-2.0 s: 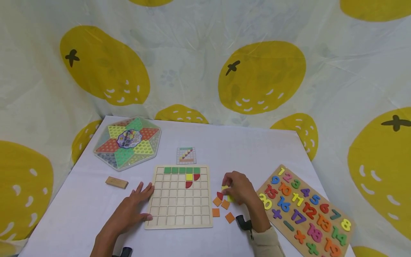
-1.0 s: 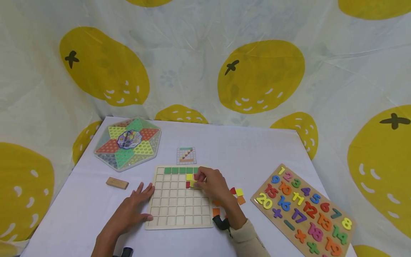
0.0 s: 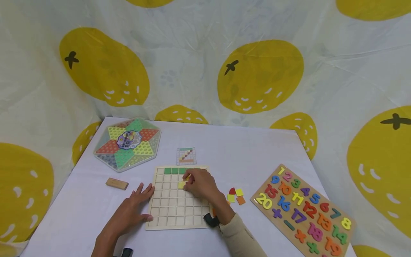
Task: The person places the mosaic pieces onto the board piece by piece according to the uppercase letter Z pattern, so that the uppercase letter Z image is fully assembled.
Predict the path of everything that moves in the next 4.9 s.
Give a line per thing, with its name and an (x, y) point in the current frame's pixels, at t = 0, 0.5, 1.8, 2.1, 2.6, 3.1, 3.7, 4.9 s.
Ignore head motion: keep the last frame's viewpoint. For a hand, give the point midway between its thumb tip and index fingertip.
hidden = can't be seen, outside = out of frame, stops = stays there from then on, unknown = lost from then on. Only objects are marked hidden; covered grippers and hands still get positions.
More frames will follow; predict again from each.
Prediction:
red quarter-circle tile: hidden hidden (216, 194) (206, 193) (187, 193) (180, 193) stops
right hand: (188, 185) (206, 180) (220, 196) (209, 194) (189, 192) (182, 193) (184, 192) (236, 190)

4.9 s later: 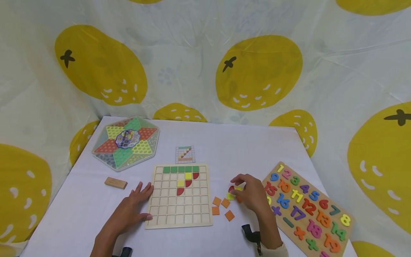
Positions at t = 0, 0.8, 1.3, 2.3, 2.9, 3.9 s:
yellow square tile: (231, 196) (231, 196) (232, 196) (209, 191) (184, 190) (172, 192)
right hand: (235, 188) (233, 199) (235, 198) (212, 190) (190, 190) (177, 192)

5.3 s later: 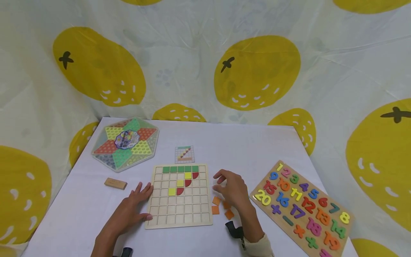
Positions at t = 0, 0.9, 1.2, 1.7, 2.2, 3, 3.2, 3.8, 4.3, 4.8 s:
red quarter-circle tile: hidden (229, 185) (228, 185) (224, 188) (225, 187) (205, 189) (197, 190) (178, 199) (171, 200) (171, 200)
right hand: (217, 184) (229, 189) (230, 187) (228, 188) (228, 189) (208, 189) (200, 190) (182, 199) (174, 200) (176, 196)

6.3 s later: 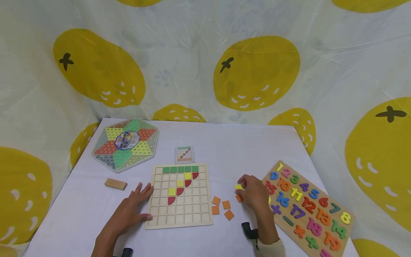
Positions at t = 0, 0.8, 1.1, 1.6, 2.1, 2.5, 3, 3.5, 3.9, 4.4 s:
yellow square tile: (239, 187) (227, 187) (214, 187) (189, 190) (168, 198) (164, 201) stops
right hand: (242, 189) (229, 188) (219, 188) (193, 190) (172, 197) (167, 200) (173, 196) (201, 192) (217, 197) (218, 205)

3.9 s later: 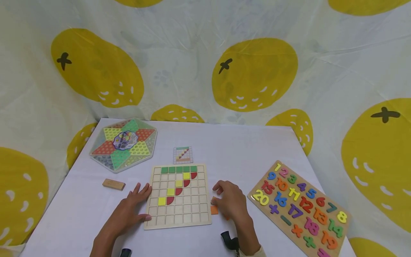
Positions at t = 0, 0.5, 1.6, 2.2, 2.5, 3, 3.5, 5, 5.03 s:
orange square tile: (215, 202) (214, 202) (186, 203) (169, 206) (166, 206) (161, 210) stops
right hand: (216, 197) (217, 204) (190, 202) (171, 205) (169, 205) (164, 210) (169, 210) (217, 212) (217, 211)

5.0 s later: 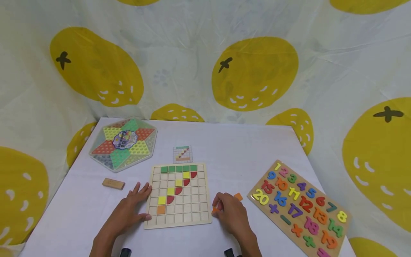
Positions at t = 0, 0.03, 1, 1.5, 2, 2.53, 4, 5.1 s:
orange square tile: (215, 211) (215, 211) (179, 209) (170, 209) stops
orange square tile: (224, 204) (224, 204) (224, 204) (224, 204) (224, 204) hidden (207, 204) (184, 207)
right hand: (217, 211) (216, 211) (182, 206) (174, 208) (180, 204) (213, 199) (211, 203) (188, 206)

